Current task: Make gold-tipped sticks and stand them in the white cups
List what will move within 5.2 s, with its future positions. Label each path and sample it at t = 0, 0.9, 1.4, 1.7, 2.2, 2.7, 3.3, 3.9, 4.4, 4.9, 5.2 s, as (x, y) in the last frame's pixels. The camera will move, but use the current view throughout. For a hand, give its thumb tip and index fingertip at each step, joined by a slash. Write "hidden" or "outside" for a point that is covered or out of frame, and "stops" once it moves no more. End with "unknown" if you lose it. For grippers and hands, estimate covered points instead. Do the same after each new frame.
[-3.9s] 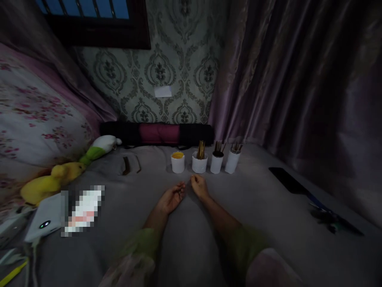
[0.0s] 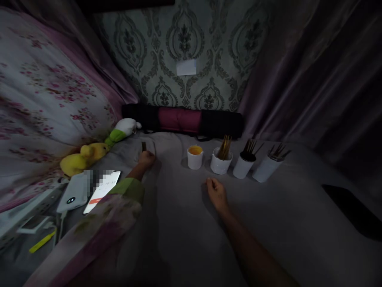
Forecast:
gold cone-shaped stick: (155, 150) (155, 150) (156, 151) (158, 153) (162, 156) (169, 161) (175, 165) (191, 168) (202, 171) (207, 175) (207, 179)

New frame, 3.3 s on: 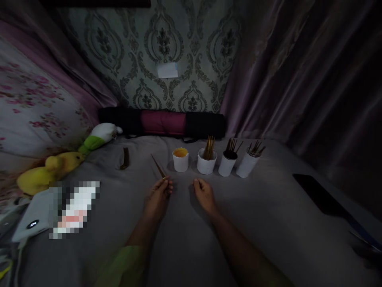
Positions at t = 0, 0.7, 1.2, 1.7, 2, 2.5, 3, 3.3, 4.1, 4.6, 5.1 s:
gold cone-shaped stick: (160, 170) (176, 171) (187, 173) (193, 177) (193, 180) (192, 182) (192, 181) (192, 179) (195, 177) (197, 178) (199, 181)
left hand: (169, 181)/(170, 177) (181, 191)/(183, 187) (186, 198)/(191, 193) (189, 201)/(195, 196) (190, 203)/(195, 200) (191, 203)/(195, 206) (189, 200)/(194, 203) (189, 199)/(192, 201) (186, 201)/(188, 196) stops
right hand: (196, 180)/(193, 188) (196, 180)/(192, 186) (195, 179)/(190, 185) (196, 177)/(191, 184) (194, 179)/(190, 185) (191, 182)/(191, 188) (191, 183)/(189, 187) (191, 182)/(188, 185) (194, 182)/(190, 183) (198, 178)/(195, 178) (211, 165)/(207, 166)

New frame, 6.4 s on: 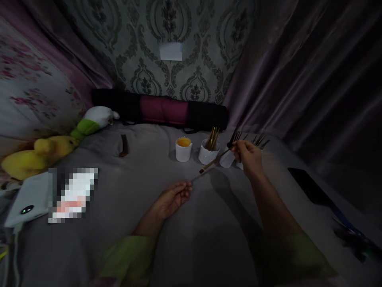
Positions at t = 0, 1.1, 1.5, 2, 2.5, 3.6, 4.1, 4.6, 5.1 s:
gold cone-shaped stick: (215, 160) (229, 136) (225, 136) (220, 140) (218, 141) (216, 141) hidden hidden hidden
right hand: (239, 139)/(234, 144) (253, 115)/(247, 119) (239, 118)/(234, 122) (228, 125)/(224, 128) (224, 130)/(221, 135) (225, 130)/(220, 134) (211, 142)/(205, 149) (193, 166)/(190, 174) (192, 169)/(190, 177)

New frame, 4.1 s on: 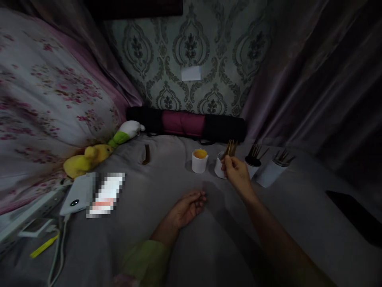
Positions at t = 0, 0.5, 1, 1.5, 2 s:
left hand: (200, 195)/(204, 193) (200, 197)/(202, 193) (199, 194)/(201, 191) (196, 187)/(197, 187) (187, 173)/(187, 175)
right hand: (227, 156)/(221, 162) (208, 179)/(205, 186) (208, 182)/(205, 190) stops

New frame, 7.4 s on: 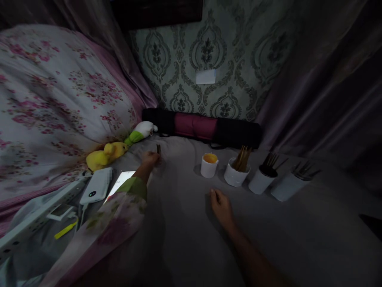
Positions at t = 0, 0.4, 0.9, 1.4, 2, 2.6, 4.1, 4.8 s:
gold cone-shaped stick: hidden (161, 156) (169, 160) (183, 170) (189, 175) (200, 174) (217, 182) (217, 184)
left hand: (160, 156)/(161, 156) (164, 160)/(165, 160) (172, 168)/(174, 166) (188, 181)/(188, 177) (197, 193)/(197, 186) (201, 196)/(203, 191) (209, 208)/(215, 205) (208, 204)/(214, 205)
right hand: (212, 191)/(210, 199) (212, 191)/(210, 199) (212, 191)/(210, 199) (212, 191)/(209, 199) (212, 191)/(209, 197) (212, 191)/(209, 196) (216, 188)/(214, 193) (215, 188)/(212, 191)

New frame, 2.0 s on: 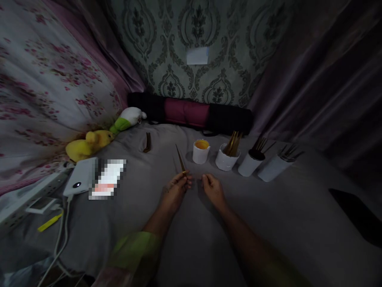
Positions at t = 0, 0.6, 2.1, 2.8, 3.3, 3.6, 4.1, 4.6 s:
gold cone-shaped stick: (181, 161) (191, 160) (208, 167) (208, 169) stops
left hand: (189, 178)/(189, 172) (193, 181)/(195, 176) (201, 191)/(206, 188) (199, 187)/(205, 189) (199, 188)/(203, 187) (198, 189)/(201, 186) (198, 191)/(201, 185) (200, 192)/(201, 185)
right hand: (204, 176)/(201, 182) (204, 176)/(201, 181) (207, 172)/(206, 177) (206, 173)/(203, 176) (205, 174)/(202, 175) (205, 175)/(202, 175) (205, 176)/(203, 175) (208, 171)/(205, 171)

